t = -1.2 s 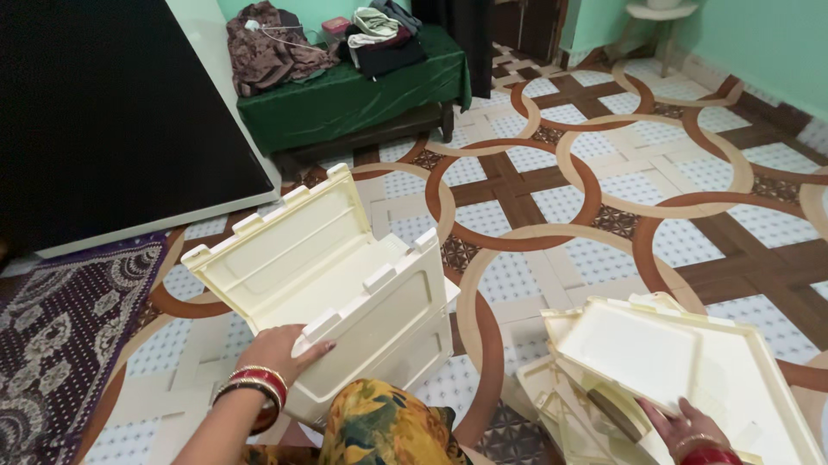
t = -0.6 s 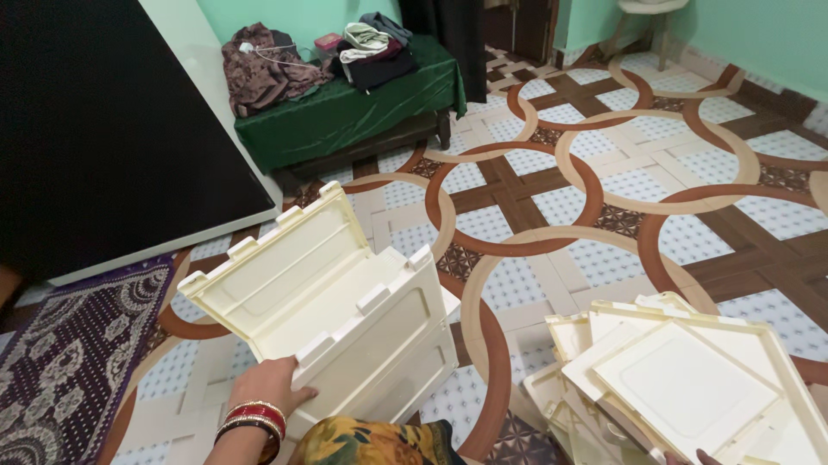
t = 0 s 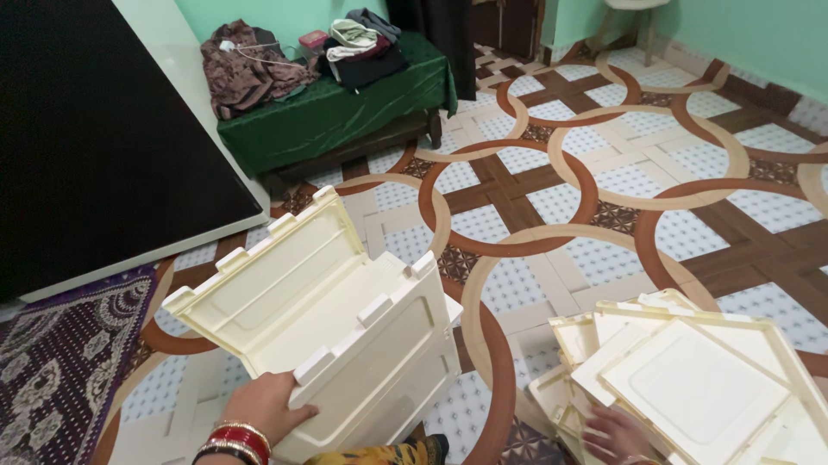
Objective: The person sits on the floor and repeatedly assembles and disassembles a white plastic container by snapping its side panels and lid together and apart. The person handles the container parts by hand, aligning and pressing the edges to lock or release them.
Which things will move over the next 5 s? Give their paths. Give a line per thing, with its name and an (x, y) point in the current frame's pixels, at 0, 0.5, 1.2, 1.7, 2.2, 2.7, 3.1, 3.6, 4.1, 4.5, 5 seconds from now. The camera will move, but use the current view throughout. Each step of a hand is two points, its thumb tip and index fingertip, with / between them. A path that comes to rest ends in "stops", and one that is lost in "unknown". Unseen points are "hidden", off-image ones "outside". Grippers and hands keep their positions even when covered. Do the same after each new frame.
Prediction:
white rectangular side panel with tabs: (379, 362) (391, 367) (388, 357) (379, 353) (395, 310) (410, 282) (403, 289) (397, 297) (401, 298) (390, 293) (383, 294)
white plastic container body: (310, 300) (315, 307) (308, 309) (305, 300) (294, 292) (308, 281) (315, 291) (313, 293) (315, 293) (312, 288) (309, 286)
left hand: (319, 410)/(298, 385) (392, 353)/(360, 321) (388, 342)/(369, 349) (376, 330)/(357, 339) (399, 264)/(377, 265) (412, 258)/(398, 252) (373, 350)/(363, 332) (360, 355)/(350, 330) (367, 355)/(359, 330) (353, 340)/(344, 320) (347, 337)/(340, 318)
right hand: (592, 411)/(588, 401) (463, 354)/(460, 345) (449, 353)/(453, 343) (452, 350)/(456, 338) (438, 305)/(460, 300) (373, 334)/(387, 312) (393, 339)/(387, 309) (409, 423)/(413, 410) (406, 427)/(405, 416) (392, 430)/(398, 410) (388, 427)/(393, 410)

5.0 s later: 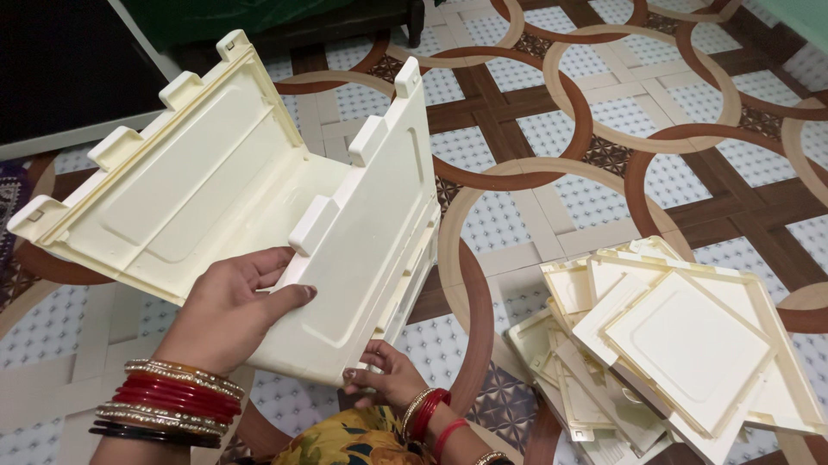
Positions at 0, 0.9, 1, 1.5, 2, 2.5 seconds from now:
white rectangular side panel with tabs: (358, 232) (347, 232) (349, 230) (311, 158) (391, 164) (604, 222)
white plastic container body: (255, 213) (252, 211) (251, 213) (373, 267) (267, 231) (267, 231)
left hand: (312, 288)/(299, 260) (294, 290)/(278, 259) (292, 293)/(274, 260) (226, 262)/(206, 211) (337, 261)/(341, 232) (473, 304)/(430, 257)
right hand: (351, 373)/(355, 353) (354, 371)/(355, 355) (355, 371)/(356, 355) (367, 366)/(369, 349) (475, 300)/(447, 291) (647, 325)/(632, 311)

